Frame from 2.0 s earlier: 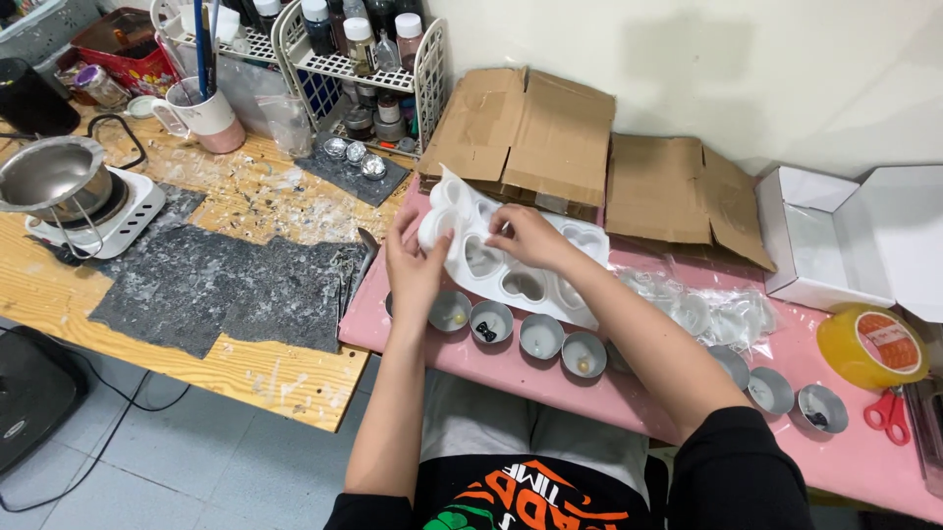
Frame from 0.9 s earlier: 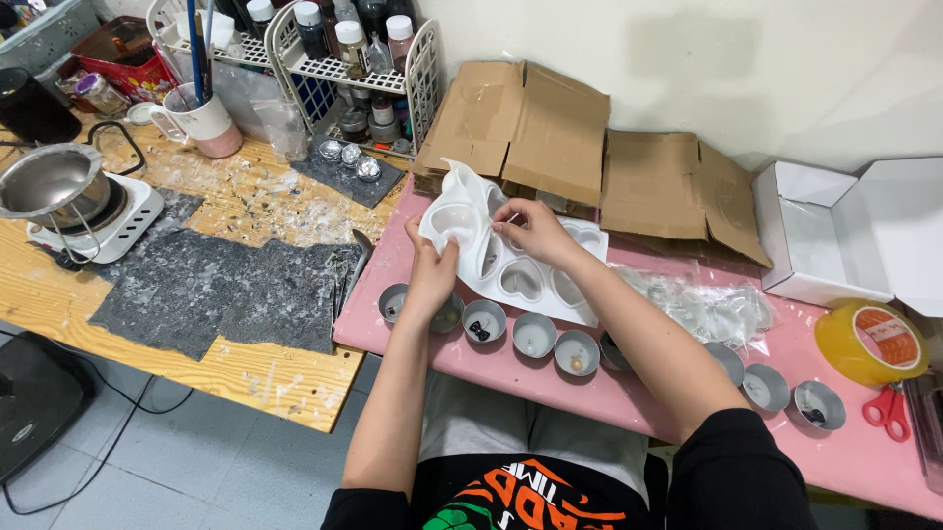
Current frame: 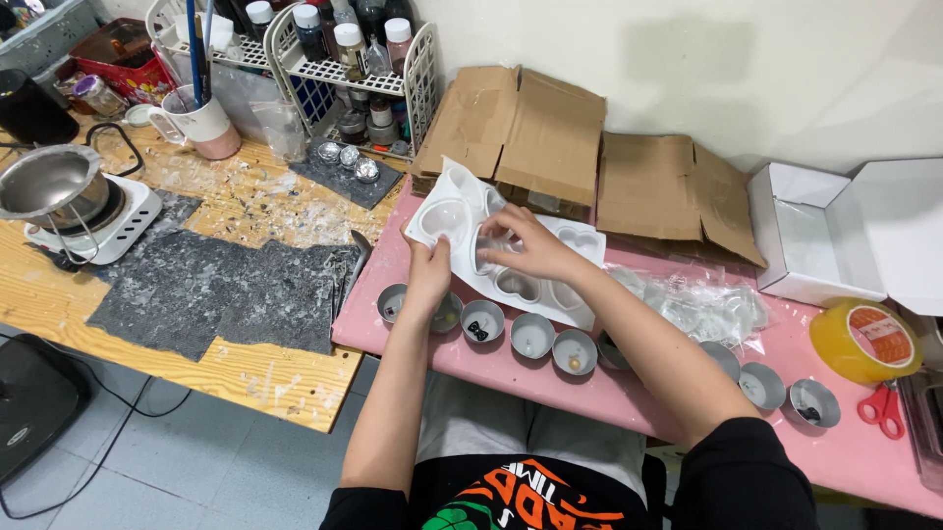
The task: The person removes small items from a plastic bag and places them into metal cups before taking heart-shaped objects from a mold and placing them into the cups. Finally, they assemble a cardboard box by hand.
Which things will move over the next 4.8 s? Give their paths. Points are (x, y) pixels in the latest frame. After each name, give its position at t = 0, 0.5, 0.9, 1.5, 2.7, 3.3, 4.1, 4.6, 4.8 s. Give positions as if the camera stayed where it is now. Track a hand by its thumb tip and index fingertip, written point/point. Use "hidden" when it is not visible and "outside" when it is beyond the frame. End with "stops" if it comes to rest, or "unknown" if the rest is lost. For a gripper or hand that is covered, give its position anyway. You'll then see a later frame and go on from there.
grey heart-shaped candle: (488, 247) (487, 255) (509, 221) (587, 252) (778, 250) (753, 256) (781, 256) (737, 264) (727, 270)
grey heart-shaped candle: (516, 283) (519, 283) (514, 281) hidden (576, 274) stops
left hand: (445, 237)/(430, 219) (435, 240)/(418, 211) (432, 251)/(414, 210) (582, 261)/(573, 245) (718, 253)/(718, 252) (708, 262)/(701, 238) (706, 281)/(710, 273) stops
right hand: (486, 259)/(485, 236) (497, 257)/(493, 245) (520, 221)/(519, 222) (610, 248)/(602, 247) (809, 250)/(802, 247) (780, 258)/(771, 260) (806, 264)/(806, 260) (761, 268)/(766, 260) (750, 274)/(751, 262)

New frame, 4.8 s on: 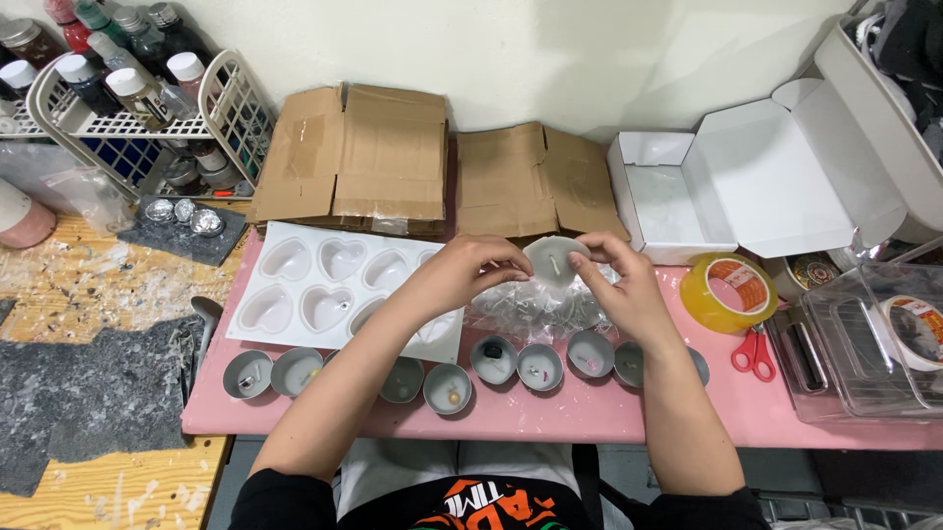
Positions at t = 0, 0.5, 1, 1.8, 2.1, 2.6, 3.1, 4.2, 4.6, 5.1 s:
grey heart-shaped candle: (554, 259) (556, 261) (555, 258) (554, 252) (549, 265) (541, 271) (538, 270) (537, 274) (538, 274) (534, 292)
left hand: (522, 279)/(528, 270) (520, 281)/(522, 266) (518, 265)/(521, 252) (515, 254)/(525, 247) (515, 254)/(526, 249) (516, 254)/(529, 248) (526, 249)/(536, 245) (527, 250)/(539, 246) (527, 251)/(539, 245) (523, 268)/(533, 257)
right hand: (573, 260)/(575, 245) (574, 260)/(568, 243) (577, 256)/(571, 239) (570, 257)/(575, 244) (563, 262)/(563, 247) (551, 269)/(543, 245) (551, 269)/(554, 245) (546, 276)/(548, 254) (545, 276)/(550, 249) (541, 294)/(540, 272)

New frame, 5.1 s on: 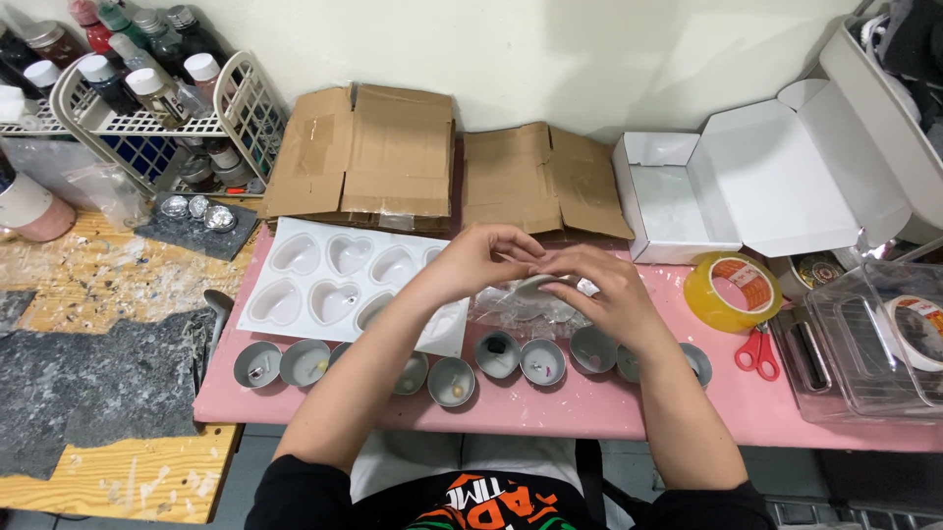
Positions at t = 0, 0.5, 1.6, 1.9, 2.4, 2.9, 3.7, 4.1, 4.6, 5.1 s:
grey heart-shaped candle: (541, 287) (541, 290) hidden hidden (511, 270) (510, 276) (508, 279) (514, 283) (524, 263) (520, 267)
small clear plastic bag: (530, 296) (529, 301) (509, 290) (512, 289) (512, 273) (510, 273) (510, 273) (513, 275) (528, 250) (520, 261)
left hand: (530, 264)/(540, 253) (530, 269)/(526, 261) (509, 247)/(504, 244) (517, 242)/(510, 244) (507, 237)/(505, 239) (502, 236)/(505, 242) (504, 236)/(509, 241) (503, 234)/(505, 232) (502, 242)/(506, 218) (497, 245)/(518, 239)
right hand: (548, 290)/(547, 267) (544, 294)/(541, 274) (522, 284)/(519, 263) (522, 280)/(518, 264) (539, 281)/(538, 263) (537, 284)/(529, 261) (530, 281)/(526, 268) (528, 285)/(525, 271) (538, 252)/(532, 239) (542, 248)/(532, 244)

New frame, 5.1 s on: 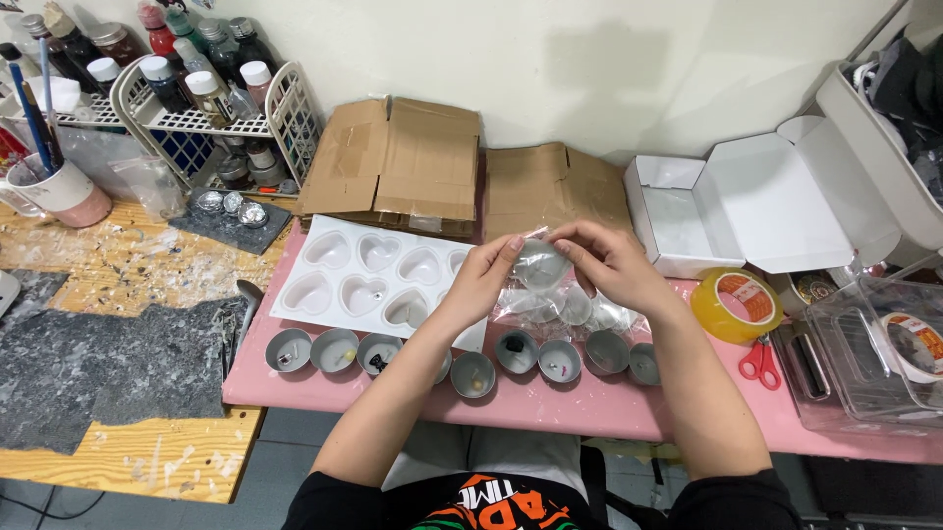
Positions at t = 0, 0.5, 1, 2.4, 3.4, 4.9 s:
grey heart-shaped candle: (539, 265) (525, 293) (526, 294) (536, 298) (538, 280) (540, 284)
small clear plastic bag: (539, 259) (526, 284) (527, 287) (530, 288) (541, 274) (540, 281)
left hand: (520, 243)/(537, 240) (529, 250)/(546, 256) (524, 249)/(544, 259) (522, 289)/(511, 238) (523, 268)/(528, 259) (514, 270)/(527, 262)
right hand: (561, 247)/(552, 243) (539, 291)/(529, 280) (537, 309)/(526, 281) (553, 287)/(543, 264) (563, 265)/(558, 257) (585, 273)/(563, 270)

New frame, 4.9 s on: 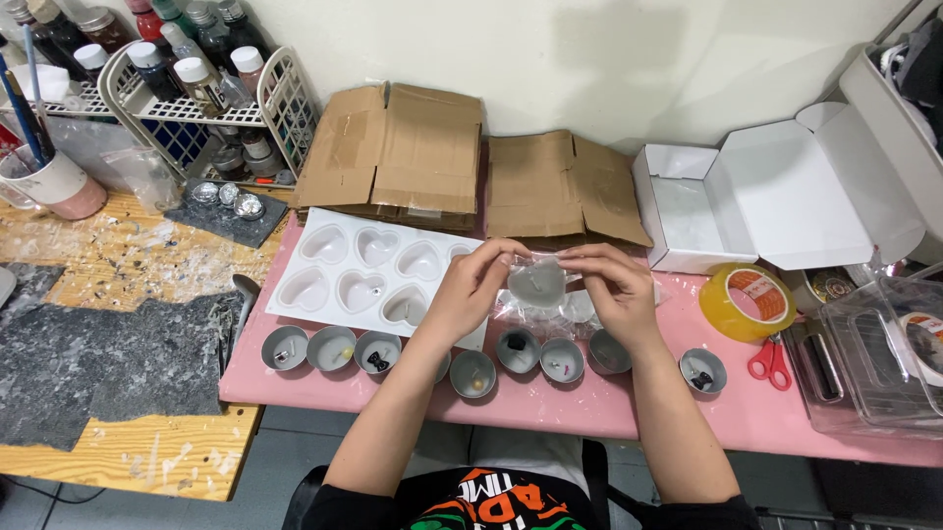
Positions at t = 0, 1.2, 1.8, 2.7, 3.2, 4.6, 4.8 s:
grey heart-shaped candle: (538, 281) (627, 289) (571, 284) stops
small clear plastic bag: (538, 278) (628, 285) (572, 278) stops
small clear plastic bag: hidden hidden hidden (680, 201) (669, 162) (379, 398) (393, 414)
left hand: (512, 265)/(525, 256) (525, 315)/(553, 291) (527, 327)/(528, 295) (532, 335)/(532, 303) (445, 303)/(445, 282) (380, 342)/(381, 354) (399, 348)/(403, 327)
right hand: (585, 268)/(563, 265) (642, 278)/(656, 260) (573, 282)/(592, 257) (674, 223)/(678, 207) (668, 170)/(681, 174) (420, 273)/(417, 256) (418, 268)/(412, 252)

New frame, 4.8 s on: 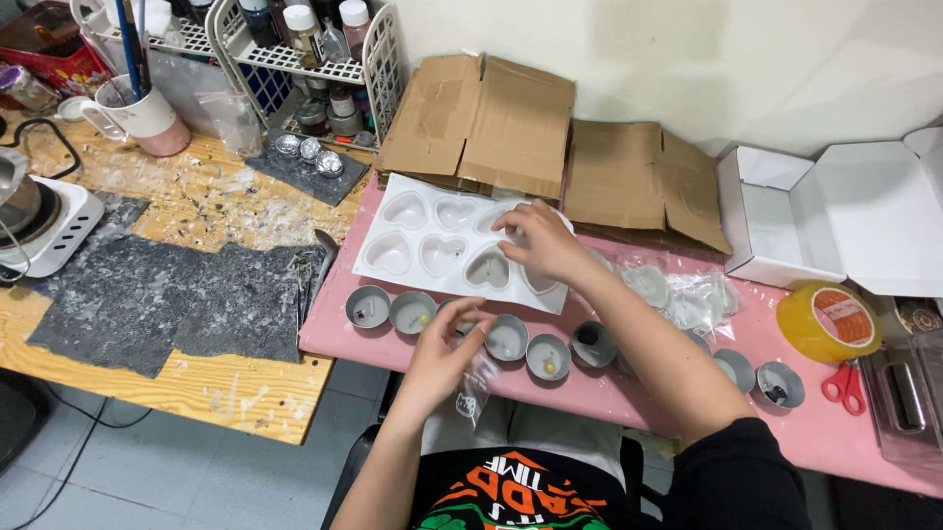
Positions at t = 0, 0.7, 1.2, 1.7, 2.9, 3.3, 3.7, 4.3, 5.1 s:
white silicone heart mold: (464, 243) (473, 245) (472, 241) (473, 243) (477, 240) (477, 243) (480, 245) (487, 248) (487, 248)
grey heart-shaped candle: (488, 269) hidden hidden hidden (491, 271) (491, 268) (498, 234) (623, 246) (631, 258)
small clear plastic bag: (473, 390) (477, 324) (477, 305) (484, 331) (465, 318) (453, 299) (466, 288) (584, 293) (627, 257)
left hand: (486, 326)/(489, 306) (515, 296)/(506, 293) (506, 258)/(505, 257) (500, 273)/(498, 240) (502, 278)/(502, 250) (494, 271)/(492, 257) (498, 239)/(484, 229) (621, 260)/(614, 226) (644, 257)/(643, 245)
right hand: (502, 249)/(497, 232) (552, 288)/(583, 299) (535, 268)/(573, 257) (505, 264)/(564, 219) (525, 260)/(575, 216) (538, 285)/(582, 241) (553, 280)/(602, 245) (650, 250)/(632, 248) (649, 251)/(633, 247)

